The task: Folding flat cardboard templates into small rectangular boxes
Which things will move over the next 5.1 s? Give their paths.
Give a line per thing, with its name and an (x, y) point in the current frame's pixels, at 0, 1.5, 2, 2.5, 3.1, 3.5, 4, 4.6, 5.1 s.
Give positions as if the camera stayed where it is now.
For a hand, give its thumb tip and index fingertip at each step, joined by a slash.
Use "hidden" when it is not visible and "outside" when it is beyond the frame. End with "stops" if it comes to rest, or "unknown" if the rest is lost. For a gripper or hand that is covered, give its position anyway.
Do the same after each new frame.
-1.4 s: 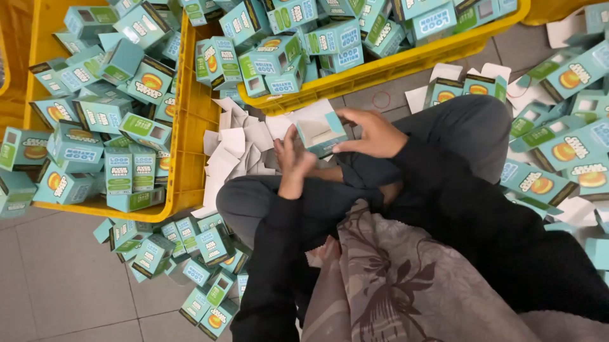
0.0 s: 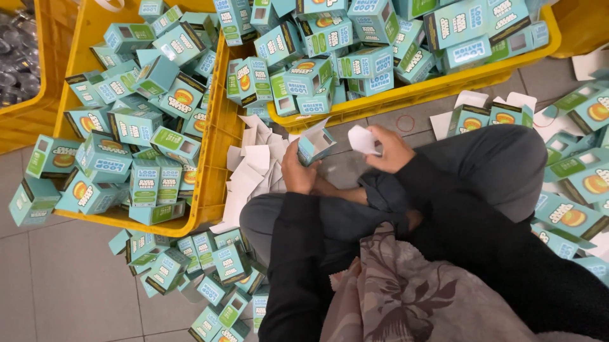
teal printed cardboard box: (315, 144) (328, 148) (323, 151) (321, 151) (319, 147) (319, 146) (323, 146) (325, 143) (323, 139)
white cardboard insert: (362, 140) (322, 199) (344, 152) (326, 161) (316, 163) (314, 162) (316, 161) (320, 155) (318, 149)
left hand: (321, 164)/(301, 139) (321, 156)/(313, 143) (328, 161)/(315, 143) (319, 162)/(312, 145) (318, 156)/(312, 145) (315, 152)/(309, 143) (317, 154)/(310, 142) (328, 161)/(311, 141) (329, 161)/(307, 140)
right hand: (364, 159)/(363, 132) (334, 210)/(309, 184) (342, 158)/(338, 144) (325, 173)/(323, 149) (321, 151)/(317, 156) (318, 150)/(316, 155) (322, 150)/(323, 156) (326, 151)/(324, 149) (334, 156)/(313, 149)

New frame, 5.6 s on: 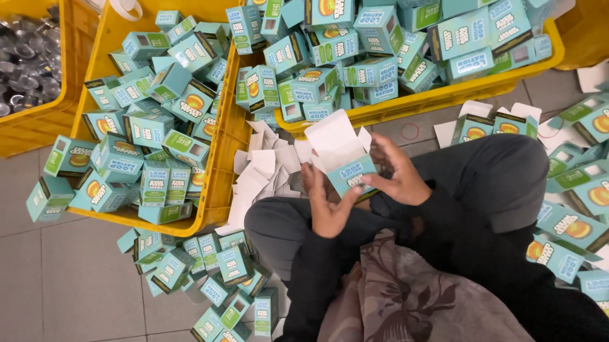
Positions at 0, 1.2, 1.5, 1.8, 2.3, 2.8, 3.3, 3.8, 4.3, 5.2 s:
teal printed cardboard box: (348, 167) (403, 244) (402, 235) (398, 223) (392, 208) (389, 197) (385, 195) (380, 198) (369, 199) (372, 188)
left hand: (356, 188)/(306, 161) (400, 241)/(385, 218) (400, 237)/(356, 202) (396, 226)/(350, 185) (387, 204)/(357, 167) (379, 191)/(361, 164) (373, 189)/(361, 175) (370, 193)/(363, 185) (359, 190)/(345, 175) (367, 186)/(346, 170)
right hand: (362, 180)/(366, 138) (406, 230)/(411, 216) (405, 224)/(433, 194) (411, 202)/(398, 192) (395, 182)/(386, 174) (400, 171)/(386, 167) (393, 186)/(385, 162) (389, 185)/(387, 178) (399, 158)/(373, 162) (376, 170)/(367, 155)

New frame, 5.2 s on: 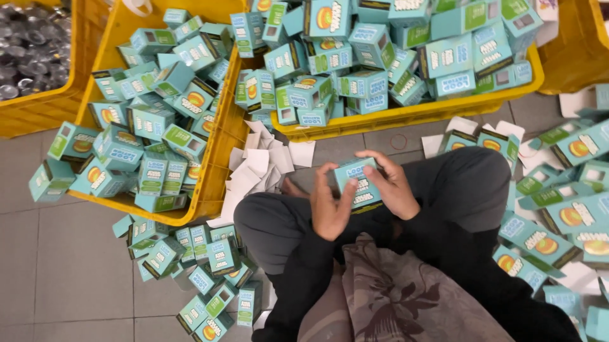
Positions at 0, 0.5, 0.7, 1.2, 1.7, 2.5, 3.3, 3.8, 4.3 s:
teal printed cardboard box: (359, 183) (233, 104) (138, 40) (126, 46) stops
teal printed cardboard box: (499, 143) (499, 143) (499, 143) (499, 143) (499, 143) outside (370, 187) (373, 185) (383, 200)
left hand: (354, 181)/(336, 165) (226, 101)/(217, 108) (117, 54)/(104, 72) (274, 149)/(266, 136) (281, 164)/(274, 153) (313, 153)/(304, 139) (373, 192)/(362, 177) (375, 182)/(331, 157) (377, 189)/(362, 162)
right hand: (365, 168)/(357, 154) (380, 185)/(378, 171) (377, 187)/(373, 174) (534, 148)/(538, 130) (536, 158)/(546, 158) outside (394, 170)/(390, 173) (382, 178)/(385, 146) (380, 189)/(384, 172)

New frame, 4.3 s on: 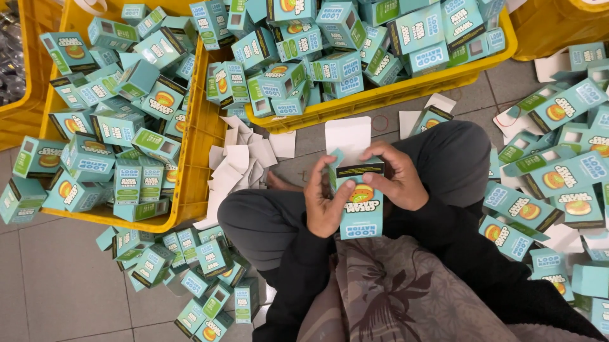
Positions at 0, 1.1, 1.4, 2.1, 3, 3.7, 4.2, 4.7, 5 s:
teal printed cardboard box: (359, 195) (349, 174) (352, 175) (349, 177) (345, 181) (305, 166) (245, 138) (210, 150) (210, 147)
white cardboard insert: hidden hidden hidden hidden hidden hidden hidden (262, 147) (273, 158)
left hand: (355, 180)/(337, 153) (378, 197)/(315, 153) (372, 194)/(324, 154) (373, 193)/(313, 153) (366, 186)/(327, 154) (293, 149)/(295, 151) (269, 151)/(235, 143) (233, 152)/(199, 161) (233, 150)/(199, 158)
right hand: (360, 179)/(362, 161) (351, 178)/(367, 128) (363, 166)/(366, 159) (358, 162)/(348, 155) (345, 166)/(343, 154) (320, 164)/(298, 147) (287, 139)/(282, 116) (268, 161)/(261, 131) (279, 161)/(278, 152)

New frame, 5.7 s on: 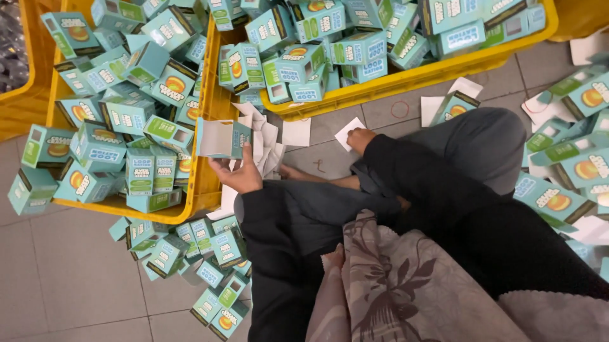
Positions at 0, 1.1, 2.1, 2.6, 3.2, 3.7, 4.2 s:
teal printed cardboard box: (226, 139) (274, 135) (277, 133) (283, 134) (281, 134) (299, 145) (357, 180)
white cardboard insert: (349, 134) (336, 121) (283, 137) hidden hidden hidden (358, 188)
left hand: (250, 141)/(213, 147) (290, 151)/(261, 134) (286, 145)/(265, 131) (283, 146)/(268, 135) (287, 149)/(268, 137) (315, 161)/(278, 146) (364, 192)/(326, 159)
right hand: (354, 141)/(353, 142) (336, 132)/(334, 109) (293, 128)/(284, 133) (291, 138)/(300, 144) (287, 133)/(293, 141) (329, 137)/(323, 128) (376, 186)/(385, 156)

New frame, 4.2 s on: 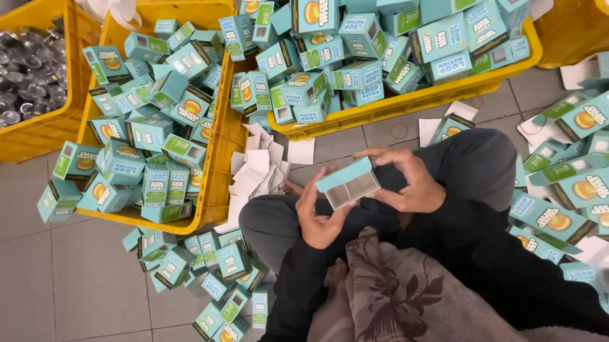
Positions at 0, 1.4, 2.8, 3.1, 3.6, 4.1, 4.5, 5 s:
left hand: (356, 198)/(321, 166) (381, 207)/(313, 171) (372, 194)/(331, 169) (375, 195)/(333, 175) (373, 196)/(338, 182) (377, 193)/(332, 181) (372, 192)/(341, 189) (380, 204)/(334, 198)
right hand: (365, 191)/(373, 163) (353, 182)/(369, 168) (354, 196)/(348, 174) (355, 195)/(351, 186) (356, 194)/(353, 182) (352, 191)/(358, 180) (347, 193)/(348, 188) (383, 169)/(354, 169)

